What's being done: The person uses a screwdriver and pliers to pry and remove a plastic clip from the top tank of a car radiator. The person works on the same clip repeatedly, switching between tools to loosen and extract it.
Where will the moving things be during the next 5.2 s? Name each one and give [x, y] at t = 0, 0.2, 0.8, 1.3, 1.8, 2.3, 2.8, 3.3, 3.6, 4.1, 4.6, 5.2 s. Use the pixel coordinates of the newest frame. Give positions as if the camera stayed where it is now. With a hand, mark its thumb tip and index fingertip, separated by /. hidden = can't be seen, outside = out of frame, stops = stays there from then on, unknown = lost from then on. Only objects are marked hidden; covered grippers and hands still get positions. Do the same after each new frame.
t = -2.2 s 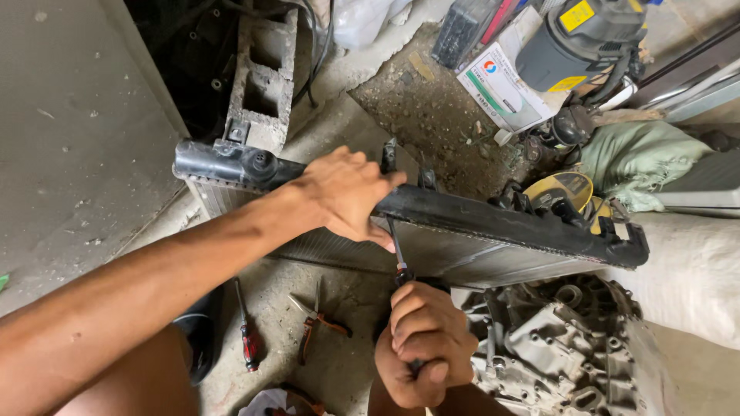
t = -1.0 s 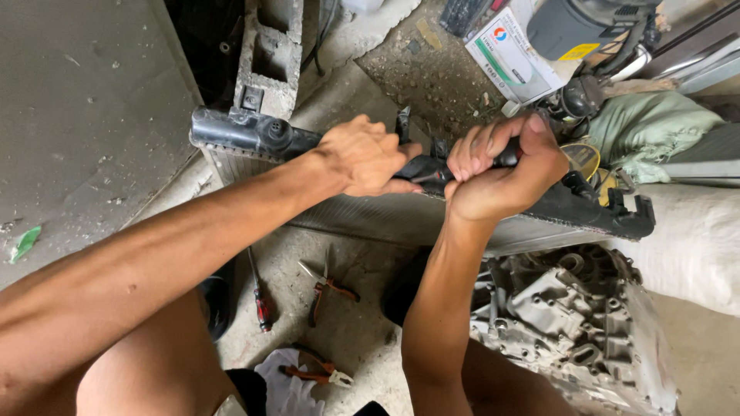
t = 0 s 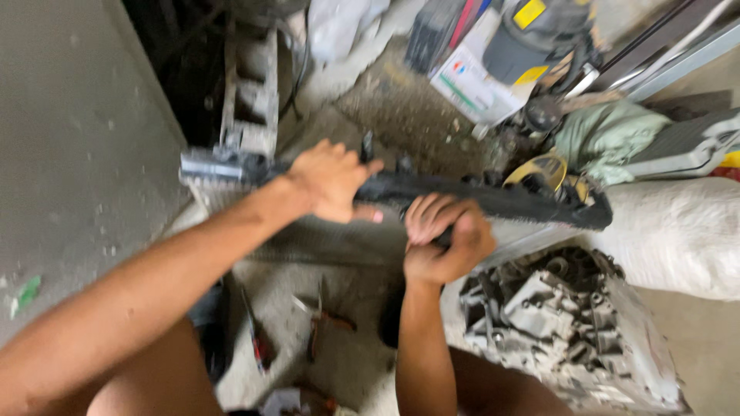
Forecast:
red and black handled screwdriver: [419, 222] [407, 238] [419, 253] [438, 197] [435, 190] [426, 193] [454, 226] [417, 200] [424, 199] [455, 198] [453, 201] [466, 212]
car radiator with black plastic tank: [395, 214] [401, 212] [410, 218] [407, 222] [406, 224] [399, 227] [398, 228] [401, 226] [404, 229] [406, 226] stops
left hand: [378, 220]/[376, 165] [378, 220]/[373, 169] [381, 233]/[368, 187] [394, 222]/[379, 187] [392, 211]/[382, 188] [389, 201]/[387, 183] [386, 194]/[397, 180] [392, 218]/[392, 193] [393, 215]/[391, 186] [393, 207]/[388, 181] [366, 220]/[396, 201] [362, 215]/[385, 206]
right hand: [473, 216]/[437, 228] [437, 251]/[399, 256] [444, 311]/[413, 308] [482, 165]/[452, 191] [480, 141]/[464, 161] [409, 190]/[424, 193] [476, 171]/[465, 214] [414, 153]/[417, 194] [424, 151]/[426, 191] [503, 152]/[475, 176] [516, 171]/[493, 186] [486, 204]/[476, 198]

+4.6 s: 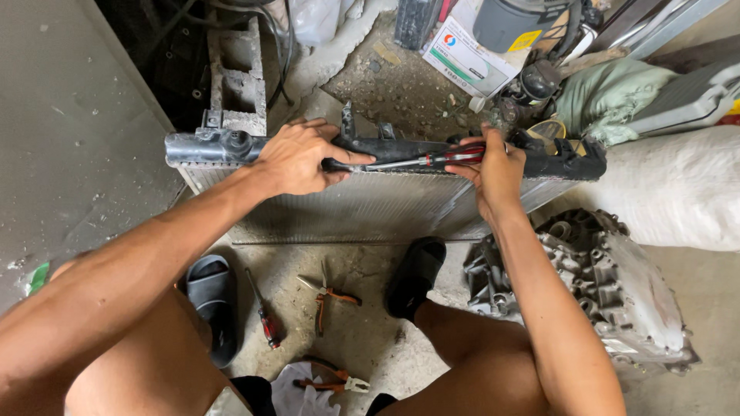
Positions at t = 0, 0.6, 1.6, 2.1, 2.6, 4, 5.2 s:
red and black handled screwdriver: [430, 159] [439, 166] [396, 211] [433, 181] [432, 189] [378, 231] [384, 202]
left hand: [344, 182]/[372, 162] [341, 179]/[363, 168] [343, 170]/[361, 110] [341, 175]/[359, 117] [341, 176]/[366, 137] [362, 192]/[362, 137] [352, 184]/[363, 141]
right hand: [489, 124]/[468, 142] [458, 156]/[448, 152] [395, 240]/[398, 227] [457, 166]/[451, 170] [445, 197]/[450, 186] [374, 255]/[387, 226] [386, 214]/[394, 204]

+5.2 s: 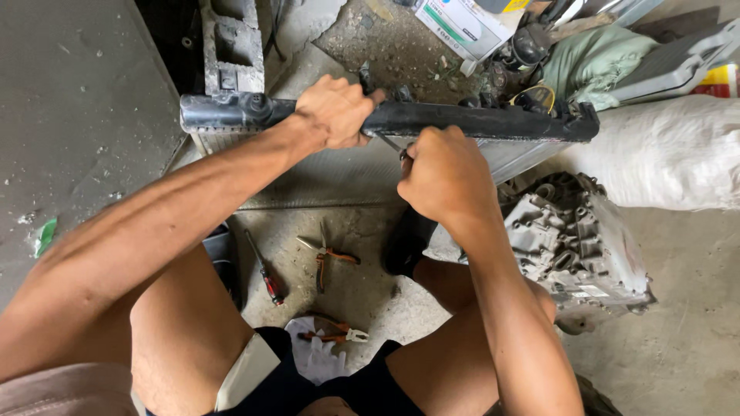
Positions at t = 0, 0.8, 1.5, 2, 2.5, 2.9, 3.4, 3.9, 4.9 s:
red and black handled screwdriver: [407, 156] [429, 126] [443, 104] [437, 115] [434, 98] [429, 91] [418, 121] [424, 103] [422, 103]
left hand: [363, 141]/[374, 96] [363, 148]/[373, 105] [364, 148]/[374, 101] [365, 150]/[374, 100] [364, 149]/[377, 100] [364, 150]/[377, 99] [364, 149]/[375, 102] [366, 158]/[377, 107] [365, 158]/[373, 114]
right hand: [409, 168]/[415, 159] [442, 126]/[438, 120] [448, 59]/[467, 82] [503, 64]/[469, 98] [503, 32]/[471, 66] [489, 20]/[463, 57] [471, 70]/[446, 101] [480, 44]/[454, 69] [477, 40]/[451, 71]

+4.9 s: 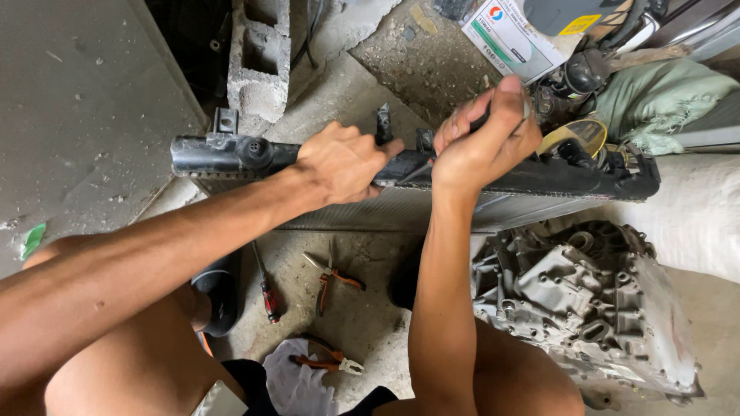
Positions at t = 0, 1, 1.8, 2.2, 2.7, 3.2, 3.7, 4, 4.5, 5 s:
red and black handled screwdriver: [444, 153] [446, 207] [430, 218] [446, 174] [448, 168] [440, 208] [423, 229] [418, 230] [383, 237] [395, 239]
left hand: [376, 195]/[392, 147] [391, 205]/[392, 145] [393, 196]/[391, 146] [397, 190]/[391, 149] [402, 185]/[397, 153] [359, 182]/[391, 144] [352, 188]/[389, 153] [349, 192]/[389, 151] [370, 189]/[399, 127] [379, 198]/[390, 137]
right hand: [519, 89]/[483, 119] [549, 220]/[496, 240] [501, 267]/[451, 261] [524, 148]/[481, 171] [520, 121]/[484, 147] [538, 212]/[485, 219] [498, 260]/[452, 255] [486, 286]/[431, 263] [393, 300]/[363, 286] [428, 302]/[395, 286]

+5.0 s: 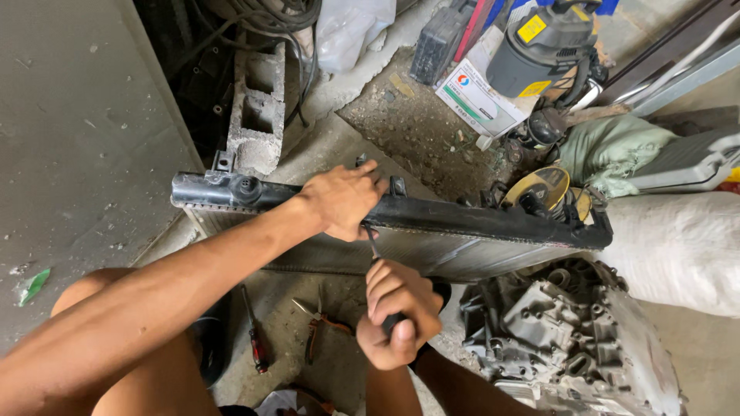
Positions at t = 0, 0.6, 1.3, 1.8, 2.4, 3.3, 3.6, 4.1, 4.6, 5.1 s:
red and black handled screwdriver: [379, 270] [393, 224] [407, 180] [420, 225] [400, 247] [416, 207] [417, 183] [413, 238] [391, 248] [365, 262]
left hand: [366, 241]/[374, 187] [373, 215]/[372, 177] [384, 221]/[369, 195] [338, 222]/[377, 182] [375, 235]/[375, 183] [374, 224]/[372, 186] [378, 221]/[376, 184] [369, 196]/[380, 193] [368, 217]/[380, 191] [356, 239]/[372, 190]
right hand: [408, 322]/[381, 314] [431, 229]/[401, 235] [463, 132]/[435, 156] [498, 212]/[454, 226] [451, 263]/[414, 263] [478, 186]/[439, 202] [483, 138]/[447, 159] [493, 233]/[448, 243] [458, 262]/[418, 262] [412, 317]/[378, 300]

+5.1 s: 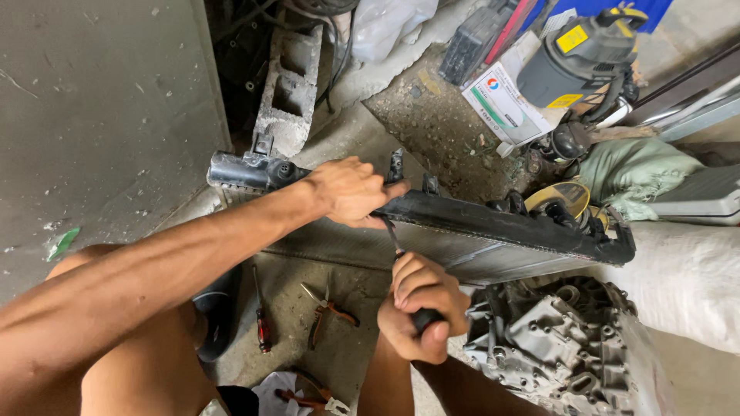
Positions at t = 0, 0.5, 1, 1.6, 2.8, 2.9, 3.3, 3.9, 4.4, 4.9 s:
red and black handled screwdriver: [402, 261] [435, 206] [447, 221] [435, 257] [449, 246] [449, 231] [447, 195] [443, 181] [437, 203] [457, 222]
left hand: [381, 234]/[402, 186] [392, 225]/[402, 192] [405, 209]/[408, 188] [400, 224]/[406, 187] [392, 230]/[400, 187] [392, 228]/[396, 189] [398, 222]/[401, 188] [397, 212]/[399, 180] [378, 212]/[400, 178] [362, 223]/[407, 177]
right hand: [449, 323]/[410, 301] [501, 179]/[459, 199] [529, 205]/[482, 217] [493, 285]/[450, 275] [523, 266]/[463, 258] [530, 231]/[476, 233] [526, 164]/[480, 182] [519, 138]/[479, 161] [503, 171]/[471, 186] [529, 188]/[493, 203]

